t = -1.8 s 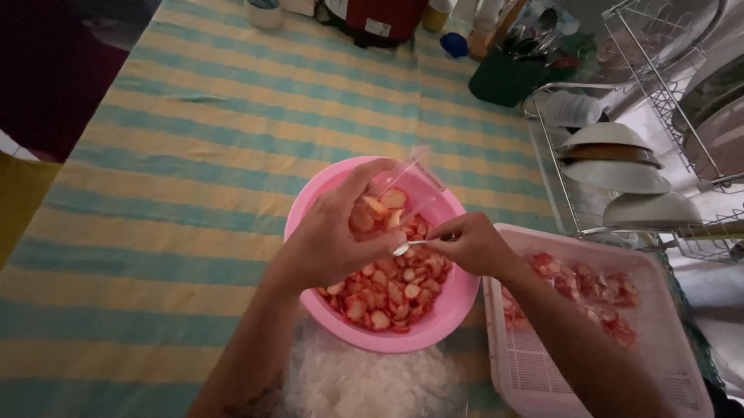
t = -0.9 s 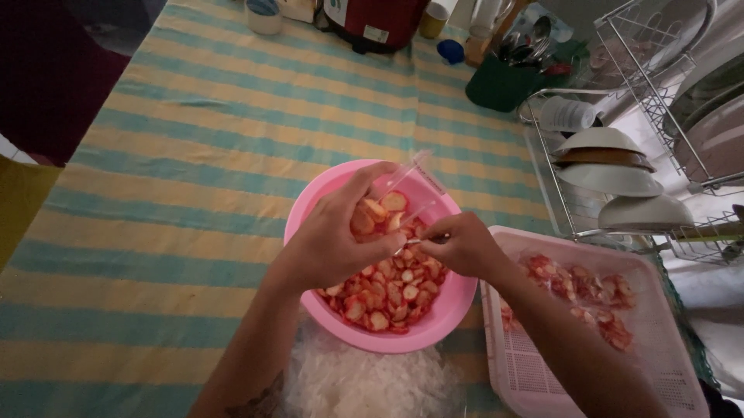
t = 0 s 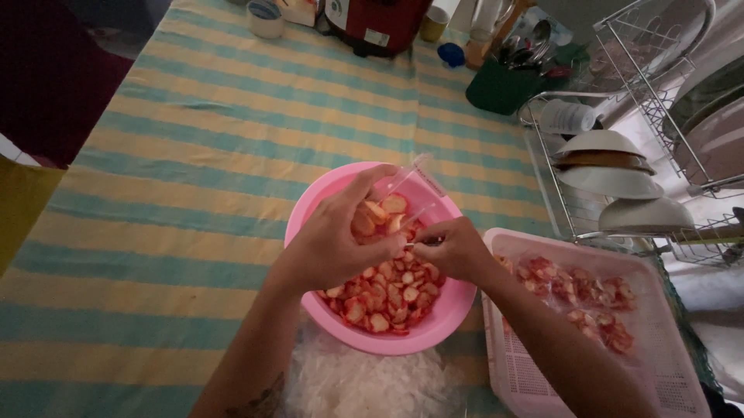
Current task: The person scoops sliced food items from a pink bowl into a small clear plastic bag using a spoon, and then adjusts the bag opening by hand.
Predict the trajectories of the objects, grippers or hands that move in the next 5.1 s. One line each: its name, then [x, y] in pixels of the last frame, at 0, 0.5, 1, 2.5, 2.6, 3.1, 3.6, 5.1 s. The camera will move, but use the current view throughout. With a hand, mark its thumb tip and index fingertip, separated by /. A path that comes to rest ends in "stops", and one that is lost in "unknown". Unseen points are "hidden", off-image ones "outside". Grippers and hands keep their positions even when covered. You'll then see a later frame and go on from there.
metal spoon: [415, 244] [415, 243] [413, 246] [410, 242] [414, 240] [504, 197] [473, 197] [428, 262]
small clear plastic bag of food slices: [394, 207] [393, 208] [393, 208] [392, 207] [392, 208] [395, 214] [400, 222] [388, 204]
left hand: [405, 239]/[396, 172] [406, 238]/[397, 172] [407, 240]/[397, 174] [405, 240]/[396, 172] [405, 239]/[398, 173] [409, 253]/[406, 177] [416, 261]/[419, 182] [402, 237]/[396, 169]
right hand: [413, 246]/[409, 246] [419, 245]/[413, 247] [411, 250]/[413, 254] [411, 243]/[406, 247] [416, 243]/[415, 247] [523, 199]/[520, 194] [496, 200]/[492, 201] [441, 263]/[433, 267]

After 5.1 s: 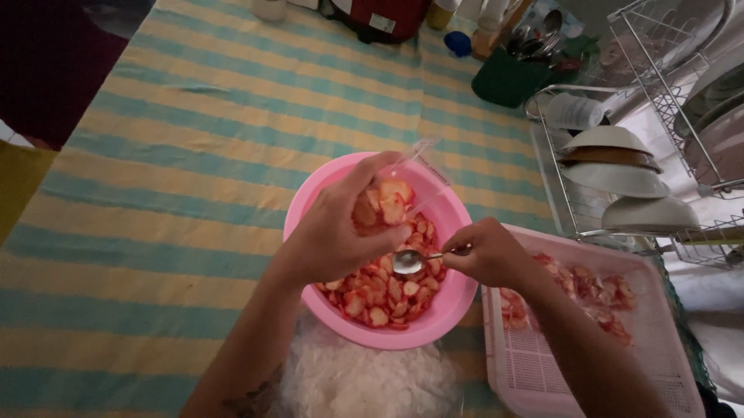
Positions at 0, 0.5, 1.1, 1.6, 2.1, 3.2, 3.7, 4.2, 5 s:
metal spoon: [431, 257] [425, 255] [438, 259] [432, 259] [488, 214] [553, 139] [479, 213] [459, 264] [435, 266]
small clear plastic bag of food slices: [395, 197] [398, 199] [398, 199] [399, 202] [398, 201] [384, 187] [389, 189] stops
left hand: [408, 233]/[404, 162] [410, 235]/[405, 162] [409, 234]/[405, 162] [412, 236]/[406, 166] [410, 240]/[410, 165] [407, 217]/[395, 142] [410, 223]/[398, 149] stops
right hand: [445, 259]/[436, 262] [435, 260]/[430, 260] [446, 263]/[442, 261] [438, 262]/[430, 261] [508, 216]/[504, 208] [590, 139]/[585, 137] [498, 220]/[495, 220] [471, 263]/[468, 265] [448, 269]/[441, 273]

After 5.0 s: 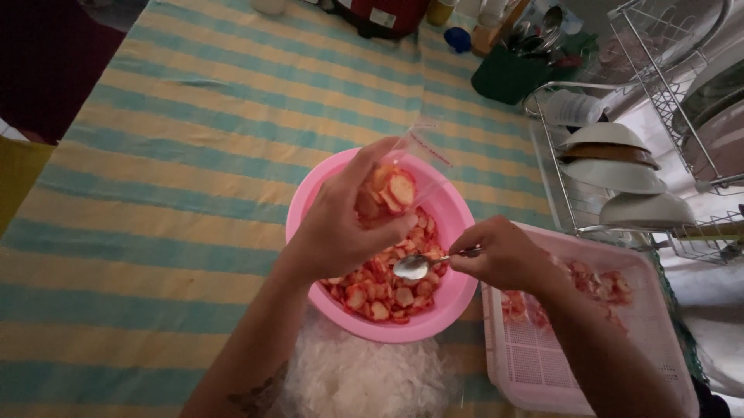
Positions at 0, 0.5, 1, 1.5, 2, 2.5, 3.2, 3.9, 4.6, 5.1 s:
metal spoon: [437, 260] [417, 259] [451, 240] [528, 181] [514, 166] [532, 173] [431, 269] [439, 270] stops
small clear plastic bag of food slices: [395, 183] [397, 185] [399, 187] [407, 200] [406, 202] [386, 180] [396, 180] [405, 204] [428, 247] [440, 221]
left hand: [415, 219]/[405, 145] [414, 219]/[406, 147] [418, 222]/[407, 147] [425, 242]/[424, 157] [422, 243]/[426, 156] [409, 213]/[399, 137] [414, 218]/[403, 145] [427, 242]/[421, 166] [426, 301]/[440, 229] [428, 220]/[423, 223]
right hand: [450, 262]/[443, 267] [425, 258]/[416, 265] [468, 240]/[461, 242] [558, 184]/[557, 179] [542, 183]/[547, 175] [557, 180]/[553, 180] [452, 277]/[441, 270] [476, 258]/[476, 233] [466, 230]/[458, 226] [481, 221]/[470, 222]

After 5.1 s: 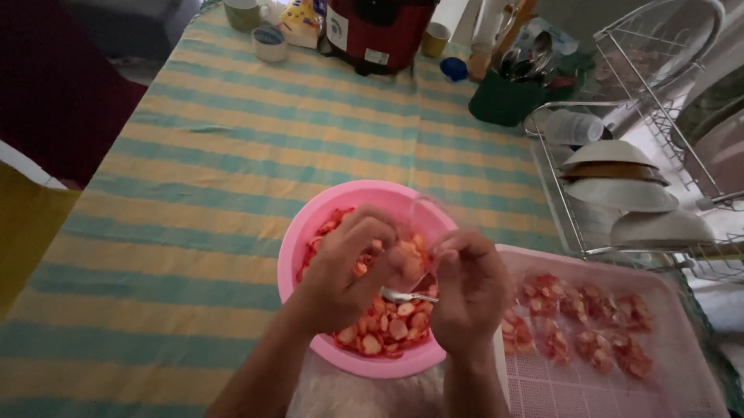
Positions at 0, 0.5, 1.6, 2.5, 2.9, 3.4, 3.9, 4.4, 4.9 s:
small clear plastic bag of food slices: [410, 252] [411, 248] [406, 254] [409, 263] [410, 261] [399, 250] [379, 242] [387, 247] [408, 264]
left hand: [398, 251]/[394, 254] [376, 240]/[383, 241] [384, 231]/[394, 236] [384, 234]/[396, 254] [411, 252]/[413, 251] [383, 231]/[391, 254] [355, 224]/[370, 232] [363, 224]/[375, 239] [396, 245]/[407, 246]
right hand: [449, 251]/[440, 251] [459, 240]/[443, 245] [446, 242]/[435, 242] [434, 245]/[420, 258] [433, 244]/[419, 258] [444, 244]/[423, 261] [404, 262]/[401, 257] [422, 264]/[419, 261] [437, 251]/[429, 268]

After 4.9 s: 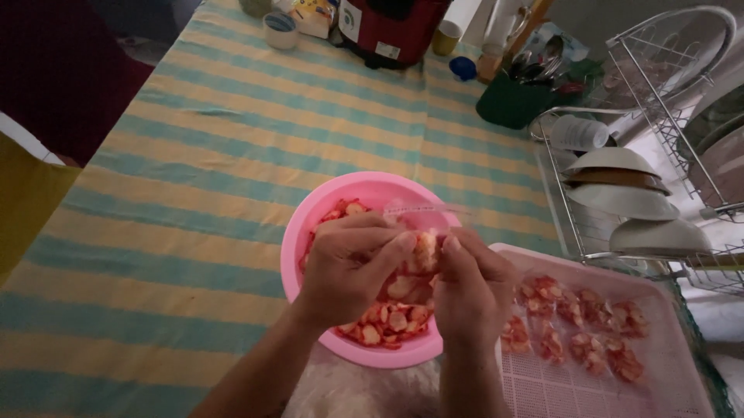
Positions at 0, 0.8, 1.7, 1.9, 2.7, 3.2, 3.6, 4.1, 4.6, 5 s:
small clear plastic bag of food slices: [418, 255] [420, 252] [447, 253] [449, 253] [433, 259] [422, 260] [411, 254] stops
left hand: [409, 234]/[419, 237] [407, 230]/[412, 226] [414, 265]/[417, 256] [415, 261]/[423, 253] [430, 257]/[436, 230] [405, 226]/[418, 246] [393, 219]/[402, 244] [395, 227]/[407, 242] [397, 235]/[412, 236] [399, 233]/[412, 235]
right hand: [447, 244]/[438, 261] [448, 243]/[433, 227] [489, 232]/[460, 241] [491, 233]/[467, 231] [470, 237]/[452, 250] [445, 236]/[436, 260] [451, 235]/[434, 246] [439, 239]/[432, 263] [443, 238]/[435, 254] [452, 238]/[437, 247]

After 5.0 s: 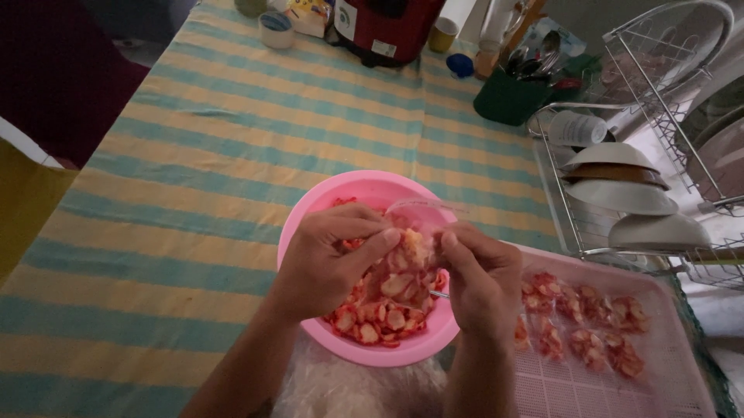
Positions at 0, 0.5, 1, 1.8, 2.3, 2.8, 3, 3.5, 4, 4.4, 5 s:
small clear plastic bag of food slices: [410, 255] [409, 256] [411, 260] [408, 276] [409, 278] [417, 286] [413, 292] [410, 299] [410, 307] [403, 307] [403, 310]
left hand: [394, 231]/[407, 232] [388, 229]/[406, 232] [394, 233]/[409, 229] [393, 259]/[405, 244] [396, 260]/[407, 243] [402, 271]/[414, 252] [405, 266]/[417, 250] [401, 268]/[413, 260] [390, 280]/[408, 269] [387, 284]/[402, 292] [382, 289]/[400, 298]
right hand: [448, 235]/[433, 244] [433, 241]/[426, 252] [431, 247]/[431, 245] [435, 264]/[436, 256] [427, 264]/[430, 250] [439, 265]/[438, 255] [429, 271]/[430, 262] [428, 274]/[429, 276] [440, 287]/[436, 274] [445, 291]/[441, 294] [442, 290]/[436, 299]

